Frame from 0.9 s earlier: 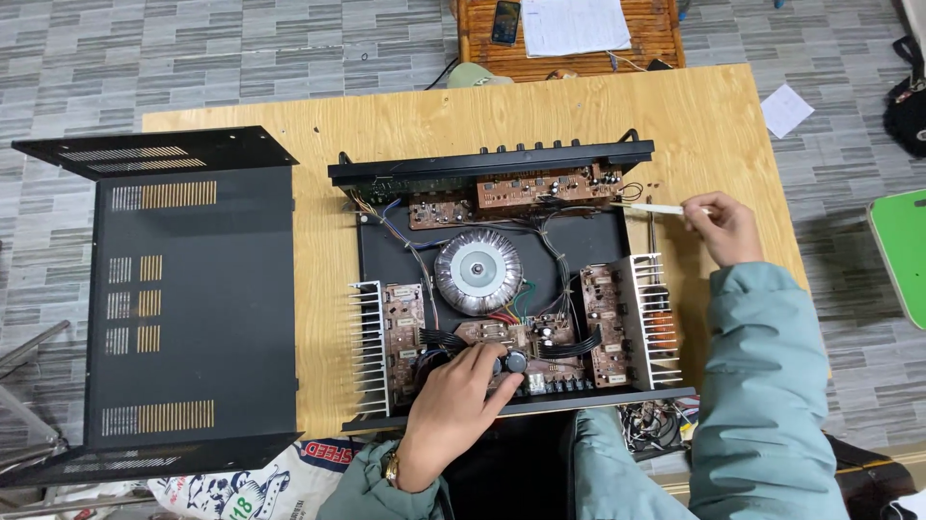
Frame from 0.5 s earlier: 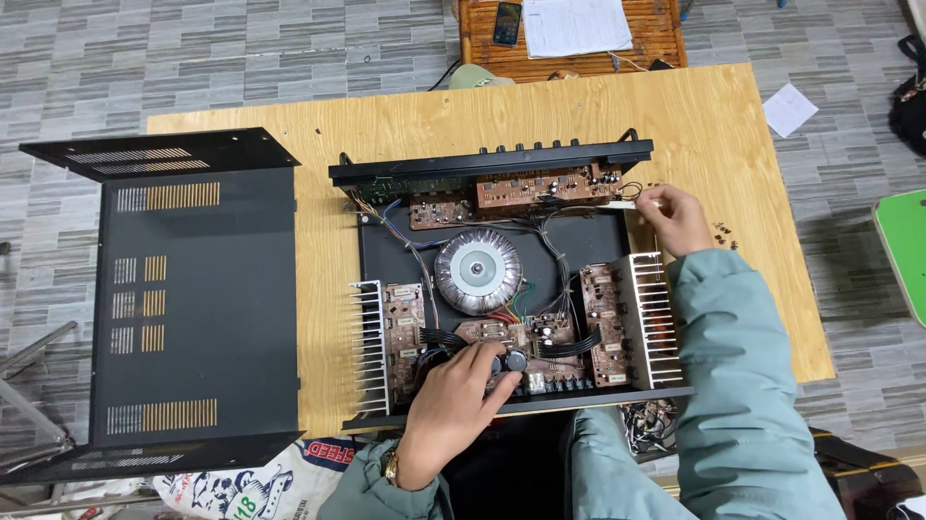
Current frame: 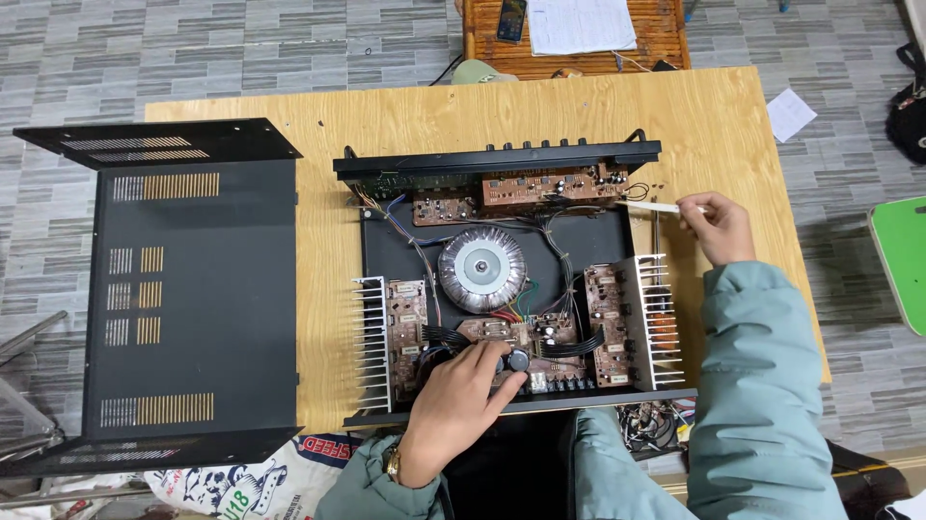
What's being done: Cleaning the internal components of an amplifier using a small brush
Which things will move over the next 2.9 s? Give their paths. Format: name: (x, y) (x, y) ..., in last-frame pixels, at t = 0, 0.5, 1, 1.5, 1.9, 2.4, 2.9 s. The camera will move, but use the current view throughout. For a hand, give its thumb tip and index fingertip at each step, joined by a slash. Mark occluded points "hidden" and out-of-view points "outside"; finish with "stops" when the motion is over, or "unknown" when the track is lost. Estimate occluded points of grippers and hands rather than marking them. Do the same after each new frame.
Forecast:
small white-handled brush: (651, 205) (632, 205) (664, 240) (613, 226) (626, 224) (628, 230) (597, 216)
right hand: (680, 204)/(677, 203) (665, 206)/(663, 202) (706, 245)/(703, 242) (654, 233)/(657, 231) (664, 233)/(667, 235) (664, 237)/(668, 240) (635, 225)/(640, 225)

